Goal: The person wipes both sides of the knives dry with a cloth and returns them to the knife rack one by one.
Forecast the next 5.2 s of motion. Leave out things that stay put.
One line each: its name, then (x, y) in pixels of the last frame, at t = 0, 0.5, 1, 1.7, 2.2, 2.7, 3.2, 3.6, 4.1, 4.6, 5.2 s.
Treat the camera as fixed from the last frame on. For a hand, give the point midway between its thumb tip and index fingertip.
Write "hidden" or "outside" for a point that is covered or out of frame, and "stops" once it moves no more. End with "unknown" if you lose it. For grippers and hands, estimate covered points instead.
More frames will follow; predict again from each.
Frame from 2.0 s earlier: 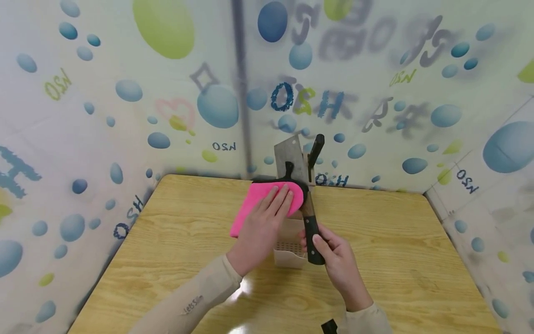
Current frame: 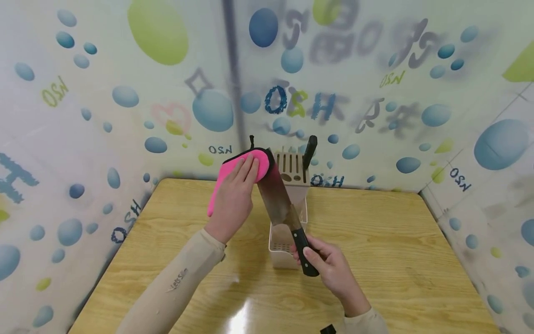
pink cloth with black trim: (236, 177) (242, 176) (250, 186) (260, 198) (264, 205) (267, 212) (269, 214) (270, 213) (264, 205) (267, 210) (269, 212)
cleaver with black handle: (279, 199) (278, 199) (281, 198) (285, 196) (287, 193) (291, 191) stops
left hand: (248, 171) (253, 172) (263, 183) (277, 197) (280, 204) (286, 214) (293, 220) (294, 220) (287, 207) (294, 215) (294, 216)
right hand: (294, 241) (294, 240) (294, 238) (297, 236) (297, 234) (301, 230) stops

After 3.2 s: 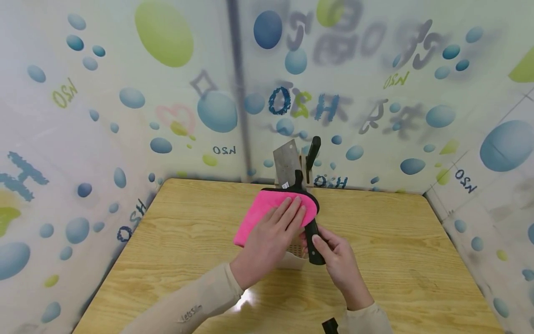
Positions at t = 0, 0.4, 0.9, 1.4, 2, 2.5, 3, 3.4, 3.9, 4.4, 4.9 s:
pink cloth with black trim: (273, 214) (273, 213) (268, 205) (271, 209) (272, 212) (268, 205) (266, 198) (261, 191) (254, 182) (249, 179) (257, 189)
cleaver with black handle: (296, 190) (295, 191) (292, 194) (294, 192) (295, 192) (292, 193) (291, 195) (288, 195) (286, 196) (286, 196) (295, 191)
left hand: (297, 220) (297, 220) (290, 208) (297, 215) (297, 217) (288, 210) (284, 201) (276, 192) (265, 179) (261, 176) (273, 186)

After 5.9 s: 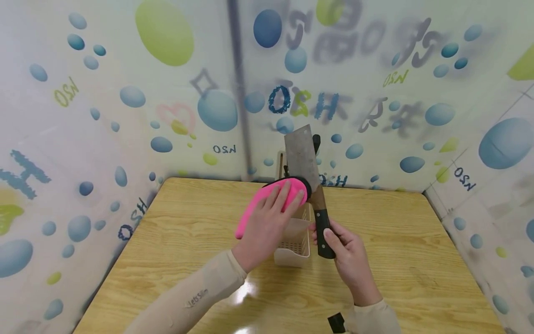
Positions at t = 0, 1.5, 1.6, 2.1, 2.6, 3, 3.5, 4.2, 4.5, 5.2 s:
pink cloth with black trim: (269, 203) (280, 211) (279, 211) (277, 212) (275, 208) (268, 204) (272, 209) (270, 206) (267, 203) (254, 193)
cleaver with black handle: (308, 178) (302, 180) (301, 181) (298, 183) (297, 183) (296, 183) (295, 183) (293, 184) stops
left hand: (289, 204) (304, 216) (303, 215) (304, 218) (301, 213) (292, 206) (297, 215) (295, 213) (289, 207) (275, 195)

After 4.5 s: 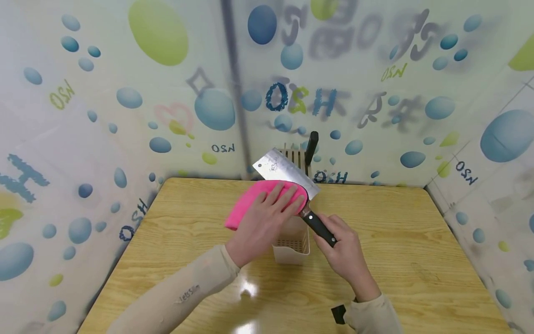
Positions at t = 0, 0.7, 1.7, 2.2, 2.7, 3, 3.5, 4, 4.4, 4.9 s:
pink cloth with black trim: (264, 201) (252, 192) (235, 182) (228, 169) (243, 177) (245, 182) (241, 180) (239, 177) (245, 182) (251, 187)
cleaver with black handle: (291, 183) (290, 185) (289, 190) (290, 188) (285, 195) stops
left hand: (287, 205) (273, 193) (256, 179) (249, 165) (260, 174) (264, 180) (259, 178) (257, 174) (266, 180) (272, 186)

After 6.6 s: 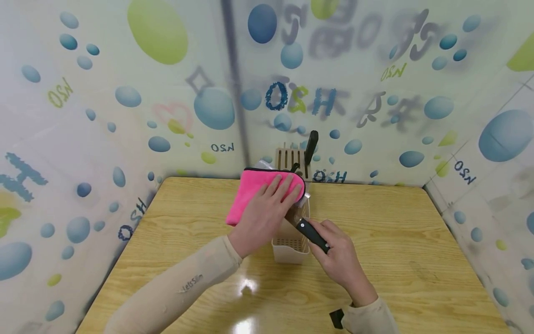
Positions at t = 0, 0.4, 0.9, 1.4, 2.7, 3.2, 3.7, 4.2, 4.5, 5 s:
pink cloth with black trim: (263, 195) (256, 190) (248, 183) (240, 179) (257, 195) (265, 199) (259, 194) (254, 188) (248, 186) (241, 183)
left hand: (286, 198) (279, 190) (266, 180) (256, 174) (282, 198) (291, 205) (283, 198) (277, 188) (268, 183) (259, 177)

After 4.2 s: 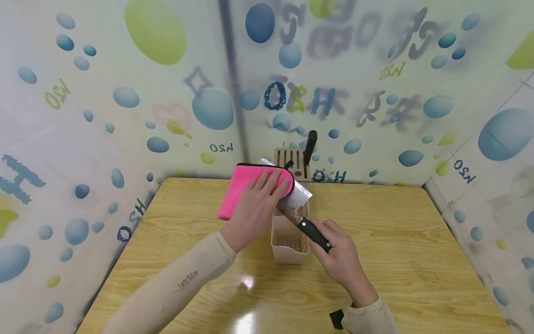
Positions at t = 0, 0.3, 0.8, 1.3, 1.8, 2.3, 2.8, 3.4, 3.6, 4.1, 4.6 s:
pink cloth with black trim: (253, 188) (247, 186) (240, 184) (247, 191) (253, 197) (261, 205) (270, 215) (269, 215) (266, 211) (262, 209) (269, 214)
cleaver with black handle: (284, 193) (285, 193) (285, 192) (286, 191) (287, 189) (288, 188) (289, 186) stops
left hand: (276, 189) (267, 184) (258, 178) (265, 186) (276, 197) (285, 206) (296, 219) (294, 218) (289, 212) (286, 207) (295, 218)

